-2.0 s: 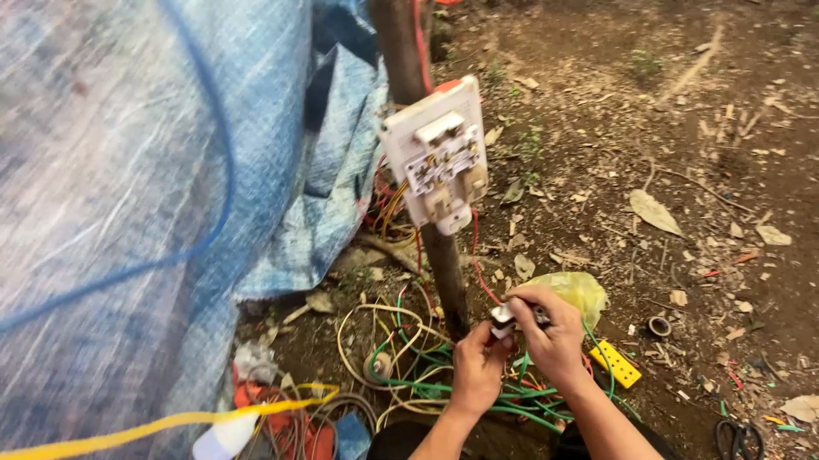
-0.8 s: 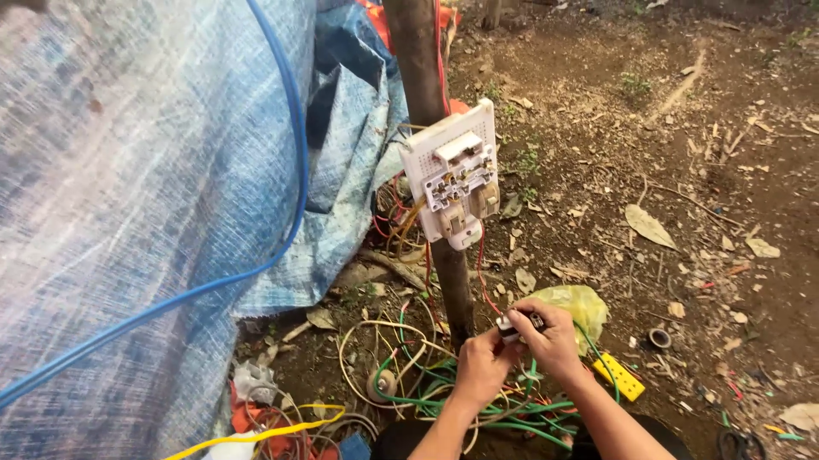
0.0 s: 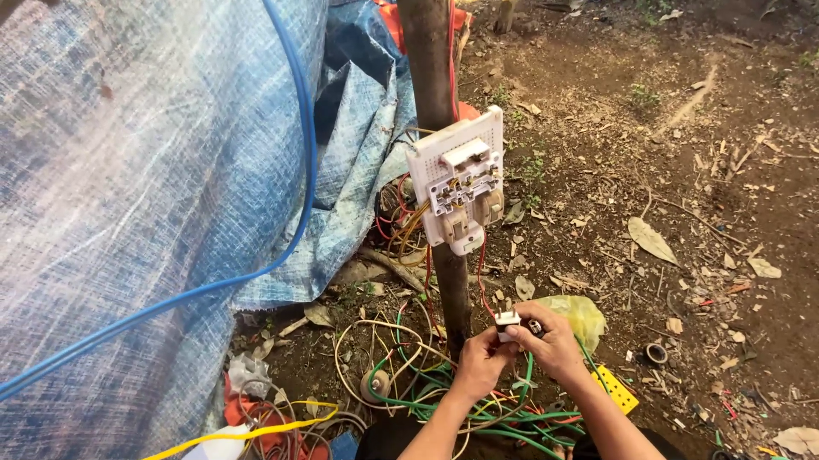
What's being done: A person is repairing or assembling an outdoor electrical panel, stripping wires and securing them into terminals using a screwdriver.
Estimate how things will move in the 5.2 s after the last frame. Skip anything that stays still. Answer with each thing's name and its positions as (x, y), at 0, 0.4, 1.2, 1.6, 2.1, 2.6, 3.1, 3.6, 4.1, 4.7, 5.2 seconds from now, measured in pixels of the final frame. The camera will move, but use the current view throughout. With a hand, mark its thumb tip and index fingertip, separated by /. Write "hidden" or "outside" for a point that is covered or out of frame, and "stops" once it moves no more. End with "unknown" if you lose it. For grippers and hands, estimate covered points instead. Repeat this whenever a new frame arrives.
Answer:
white plug with black tape and cord: (507, 325) (508, 323) (519, 309) (490, 321) (464, 313) (468, 310) (504, 273) stops
orange lighter: (535, 327) (537, 330) (539, 327) (518, 344) (509, 348) (509, 348) (530, 329) (531, 331) (532, 329) stops
left hand: (514, 347)/(521, 342) (524, 351)/(522, 347) (500, 334)/(500, 309) (492, 329)/(501, 318) (478, 323)/(484, 313) (486, 327)/(487, 312) (447, 246)/(427, 219) (463, 172)/(387, 119) (468, 173)/(393, 116) (476, 180)/(397, 124) (530, 294)/(510, 269)
right hand: (510, 331)/(509, 313) (514, 333)/(510, 325) (517, 330)/(513, 318) (495, 352)/(498, 359) (483, 355)/(484, 357) (484, 349)/(482, 346) (504, 323)/(495, 324) (504, 326)/(497, 327) (506, 325)/(499, 329) (504, 325)/(498, 328) (508, 318)/(505, 326)

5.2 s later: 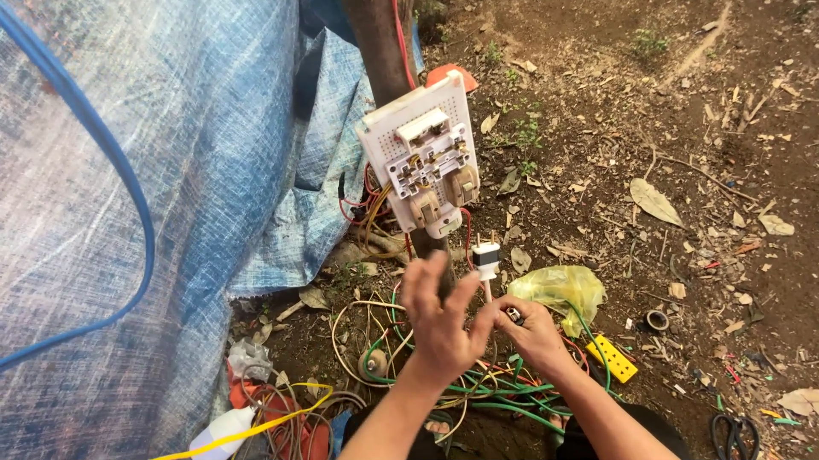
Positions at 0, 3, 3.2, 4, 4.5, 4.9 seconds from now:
white plug with black tape and cord: (486, 259) (499, 249) (492, 245) (445, 258) (460, 210) (476, 200)
orange lighter: (514, 316) (514, 317) (507, 316) (510, 280) (501, 245) (521, 231)
right hand: (492, 310)/(489, 319) (489, 310)/(487, 309) (478, 307)/(475, 307) (477, 278)/(467, 264) (466, 246)/(461, 249) (493, 225)/(492, 228)

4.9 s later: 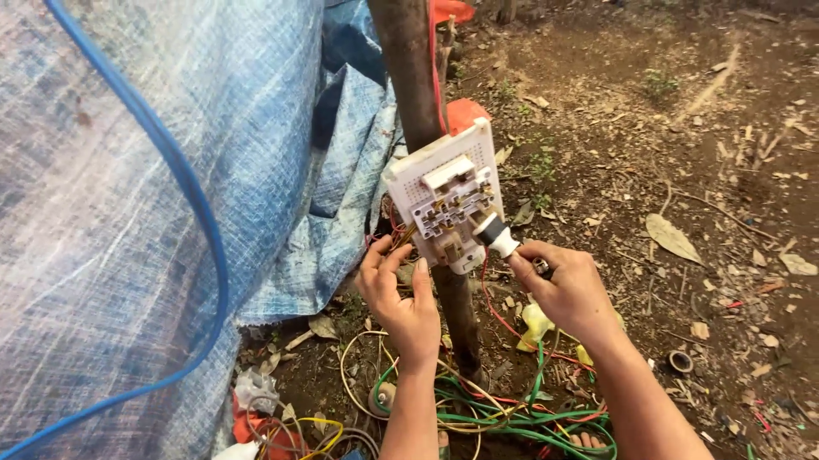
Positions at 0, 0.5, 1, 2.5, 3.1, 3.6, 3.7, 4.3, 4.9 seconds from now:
white plug with black tape and cord: (495, 234) (506, 235) (494, 240) (498, 234) (523, 220) (503, 228) (498, 229) (495, 212) (575, 192)
orange lighter: (541, 267) (551, 270) (538, 276) (537, 279) (565, 272) (555, 266) (550, 265) (542, 243) (621, 231)
left hand: (423, 258)/(413, 246) (470, 247)/(420, 198) (463, 256)/(427, 195) (466, 248)/(427, 198) (469, 248)/(413, 199) (469, 248)/(416, 197) (471, 247)/(417, 197) (476, 245)/(415, 198) (468, 246)/(413, 194)
right hand: (513, 260)/(511, 263) (525, 258)/(524, 262) (516, 259)/(514, 263) (523, 263)/(521, 253) (544, 254)/(539, 235) (528, 252)/(531, 245) (523, 252)/(527, 246) (524, 237)/(527, 235) (589, 234)/(598, 227)

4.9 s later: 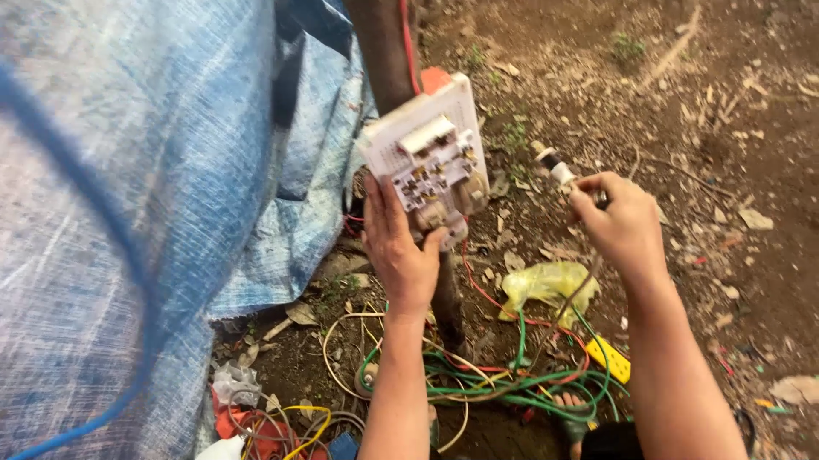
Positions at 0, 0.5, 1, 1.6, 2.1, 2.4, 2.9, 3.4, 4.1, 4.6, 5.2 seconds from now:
white plug with black tape and cord: (553, 164) (502, 240) (496, 233) stops
orange lighter: (601, 199) (570, 211) (535, 225) (513, 219) (512, 222) (509, 219) (539, 274) (557, 305) stops
white electrical panel: (427, 160) (424, 158) (429, 157) (429, 156) (425, 156) (428, 158) (422, 153) (415, 141) (429, 135) stops
left hand: (447, 226)/(385, 173) (445, 224)/(386, 171) (447, 223)/(388, 171) (452, 222)/(385, 171) (443, 212)/(384, 170) (450, 217)/(384, 168) (448, 217)/(384, 162) (442, 209)/(398, 158) (445, 199)/(412, 146) (437, 205)/(416, 144) (454, 200)/(411, 154)
right hand: (570, 204)/(578, 197) (562, 251)/(569, 246) (503, 214)/(495, 191) (491, 206)/(491, 189) (488, 214)/(489, 192) (486, 210)/(486, 188) (561, 247)/(565, 234) (585, 276)/(595, 263) (615, 383)/(617, 385) (609, 380)/(613, 382) (633, 393)/(640, 401)

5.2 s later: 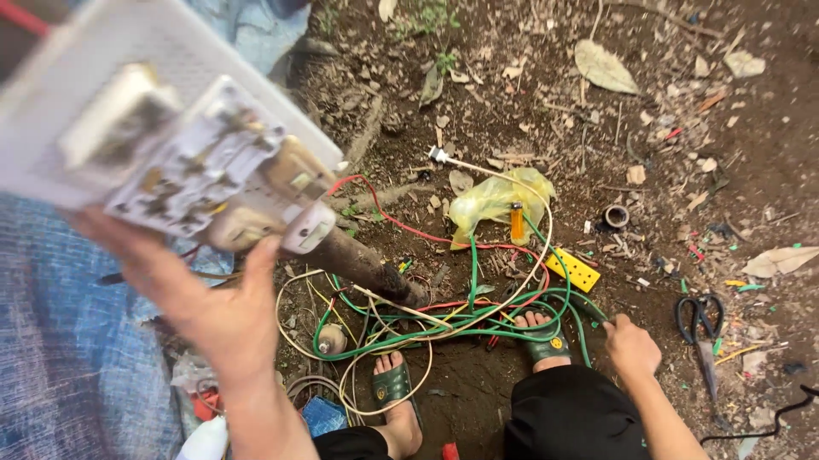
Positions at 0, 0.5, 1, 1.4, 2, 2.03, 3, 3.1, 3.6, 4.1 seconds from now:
black-handled screwdriver: (592, 310) (528, 329) outside (390, 226) (362, 247) (362, 246) (320, 317) (304, 314) (271, 306) (276, 314)
white electrical panel: (173, 141) (218, 177) (218, 177) (217, 188) (220, 188) (217, 187) (231, 165) (233, 169) (202, 194) (213, 179)
left hand: (282, 222)/(109, 215) (336, 337)/(192, 328) outside/(213, 453) (307, 268)/(193, 258) (311, 265)/(196, 267) (312, 270)/(206, 274) (284, 252)/(184, 256) (283, 252)/(187, 256) (277, 277)/(180, 274) (272, 260)/(165, 254)
right hand: (608, 325)/(616, 330) (558, 341)/(561, 331) outside/(232, 406) (400, 278)/(395, 236) (383, 287)/(387, 234) (383, 286)/(388, 233) (353, 347)/(340, 299) (337, 342)/(324, 298) (300, 340)/(290, 298) (317, 346)/(302, 304)

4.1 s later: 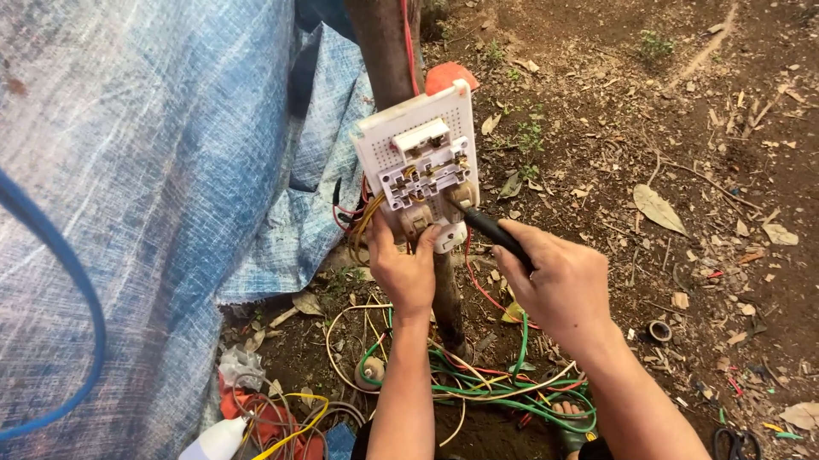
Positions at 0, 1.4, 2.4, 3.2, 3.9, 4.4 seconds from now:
black-handled screwdriver: (486, 226) (469, 226) (471, 233) (472, 252) (461, 259) (522, 233)
right hand: (505, 249)/(503, 224) (486, 246)/(487, 223) (485, 252)/(487, 229) (487, 270)/(486, 245) (477, 274)/(475, 252) (534, 243)/(528, 226)

